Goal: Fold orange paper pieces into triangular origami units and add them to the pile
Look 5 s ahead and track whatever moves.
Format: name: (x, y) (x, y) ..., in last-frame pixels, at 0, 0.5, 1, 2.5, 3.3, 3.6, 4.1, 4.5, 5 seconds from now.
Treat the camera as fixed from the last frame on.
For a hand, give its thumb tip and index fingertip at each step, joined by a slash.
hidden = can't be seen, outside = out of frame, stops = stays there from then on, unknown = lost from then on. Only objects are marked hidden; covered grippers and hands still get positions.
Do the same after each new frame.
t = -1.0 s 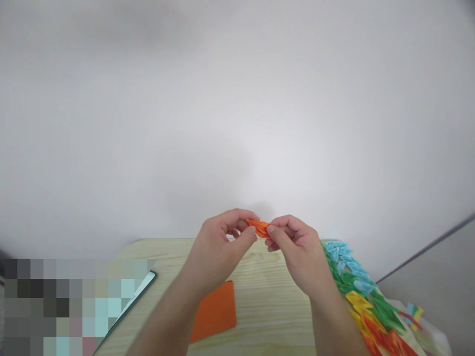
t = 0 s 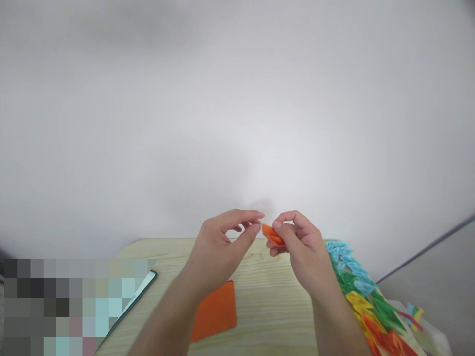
folded orange origami unit: (272, 235) (274, 223) (266, 230) (267, 238) (267, 243) (258, 229) (260, 227) (261, 220) (283, 230)
left hand: (260, 226)/(266, 218) (266, 226)/(265, 229) (262, 223)/(265, 222) (261, 231)/(265, 237) (266, 233)/(267, 233) (260, 228)/(259, 227) (260, 226)/(258, 223) (261, 223)/(258, 220) (280, 234)/(279, 231)
right hand: (275, 221)/(275, 226) (279, 218)/(281, 218) (269, 224)/(272, 226) (271, 227)/(269, 230) (267, 229)/(266, 231) (263, 233)/(263, 233) (267, 228)/(261, 228) (269, 224)/(262, 222) (288, 239)/(281, 235)

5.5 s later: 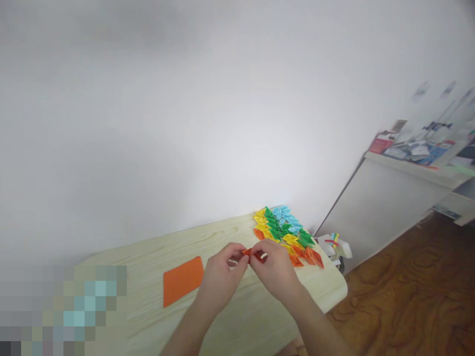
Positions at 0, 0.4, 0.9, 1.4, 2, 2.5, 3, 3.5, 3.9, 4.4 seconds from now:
folded orange origami unit: (249, 253) (282, 248) (264, 226) (258, 224) (251, 222) stops
orange paper sheet: (183, 280) (183, 280) (183, 280) (189, 273) (184, 275) (180, 275) (215, 309) (218, 322) (213, 321) (208, 317)
left hand: (248, 256)/(249, 253) (238, 270)/(237, 263) (190, 291)/(186, 276) (189, 290)/(189, 284) (189, 290)/(189, 286) (181, 292)/(186, 286) (209, 333)/(216, 327) (213, 355)/(221, 346) outside/(217, 345) outside/(215, 335)
right hand: (254, 256)/(249, 257) (276, 247)/(272, 249) (261, 229)/(261, 229) unknown

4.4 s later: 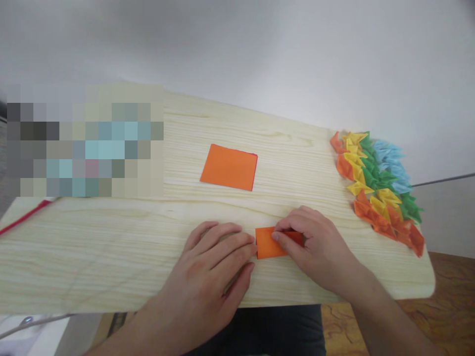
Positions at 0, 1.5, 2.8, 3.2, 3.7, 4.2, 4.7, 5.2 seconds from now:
orange paper sheet: (274, 242) (269, 234) (281, 252) (285, 253) (286, 254) (285, 252) (285, 253) (308, 246)
left hand: (249, 265)/(265, 253) (249, 269)/(267, 252) (247, 255)/(264, 252) (246, 254)/(266, 252) (272, 252)/(268, 250) (264, 253)/(271, 237) (264, 247)/(273, 230) (287, 218)/(285, 222)
right hand: (276, 233)/(277, 238) (277, 231)/(279, 237) (274, 251)/(293, 222) (306, 252)/(317, 227) (300, 251)/(290, 238) (300, 250)/(289, 240) (300, 253)/(291, 243) (316, 241)/(319, 219)

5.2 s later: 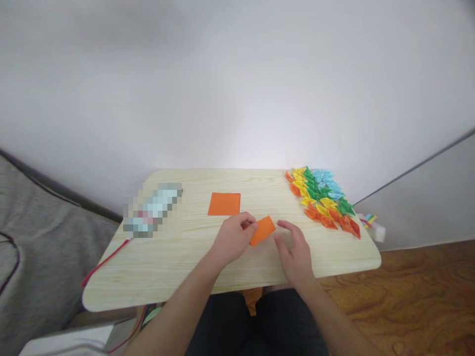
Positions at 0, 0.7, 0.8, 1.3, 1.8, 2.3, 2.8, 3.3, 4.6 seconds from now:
orange paper sheet: (261, 230) (252, 159) (249, 154) (242, 148) (244, 147) (251, 164) (252, 165) (254, 168) (252, 156)
left hand: (257, 224)/(258, 227) (252, 146)/(251, 152) (247, 140)/(246, 148) (239, 136)/(239, 145) (243, 141)/(241, 148) (252, 153)/(252, 157) (248, 155)/(249, 160) (252, 157)/(253, 164) (249, 150)/(252, 151)
right hand: (277, 235)/(277, 222) (259, 160)/(261, 166) (261, 152)/(259, 153) (257, 153)/(250, 149) (259, 155)/(254, 151) (265, 161)/(265, 163) (264, 159)/(264, 158) (263, 159)/(262, 160) (265, 154)/(266, 154)

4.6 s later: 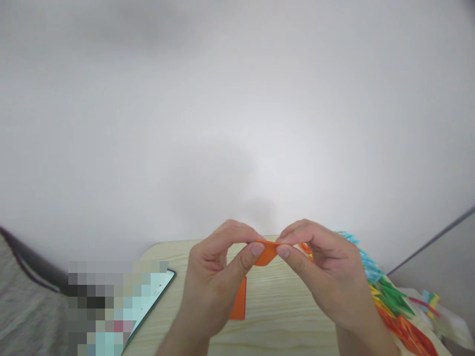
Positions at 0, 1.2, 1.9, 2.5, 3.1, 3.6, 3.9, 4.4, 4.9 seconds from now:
orange paper sheet: (266, 252) (259, 237) (264, 237) (262, 239) (264, 246) (265, 248) (266, 240) (265, 238) (266, 225)
left hand: (262, 245)/(265, 246) (253, 232)/(251, 237) (255, 235)/(253, 243) (252, 232)/(252, 235) (259, 237)/(259, 241) (263, 238)/(262, 245) (259, 236)/(261, 241) (259, 236)/(260, 239) (251, 225)/(258, 221)
right hand: (281, 248)/(281, 248) (265, 244)/(262, 253) (277, 234)/(272, 239) (268, 242)/(268, 248) (274, 238)/(273, 245) (273, 239)/(273, 245) (277, 237)/(275, 240) (275, 236)/(274, 237) (281, 228)/(280, 224)

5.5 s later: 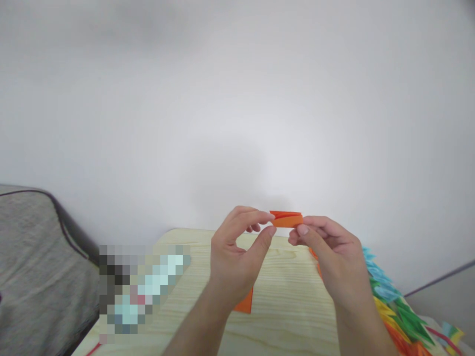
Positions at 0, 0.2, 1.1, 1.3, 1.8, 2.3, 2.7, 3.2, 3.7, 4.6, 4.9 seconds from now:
orange paper sheet: (286, 220) (287, 218) (291, 224) (292, 225) (303, 291) outside outside outside stops
left hand: (272, 229)/(275, 220) (270, 227)/(275, 224) (271, 237)/(277, 230) (278, 243)/(288, 221) (289, 308)/(300, 316) outside outside outside outside outside outside
right hand: (300, 226)/(298, 222) (302, 226)/(298, 222) (297, 225)/(298, 233) (297, 225)/(298, 230) (320, 295)/(308, 289) outside outside outside outside outside outside

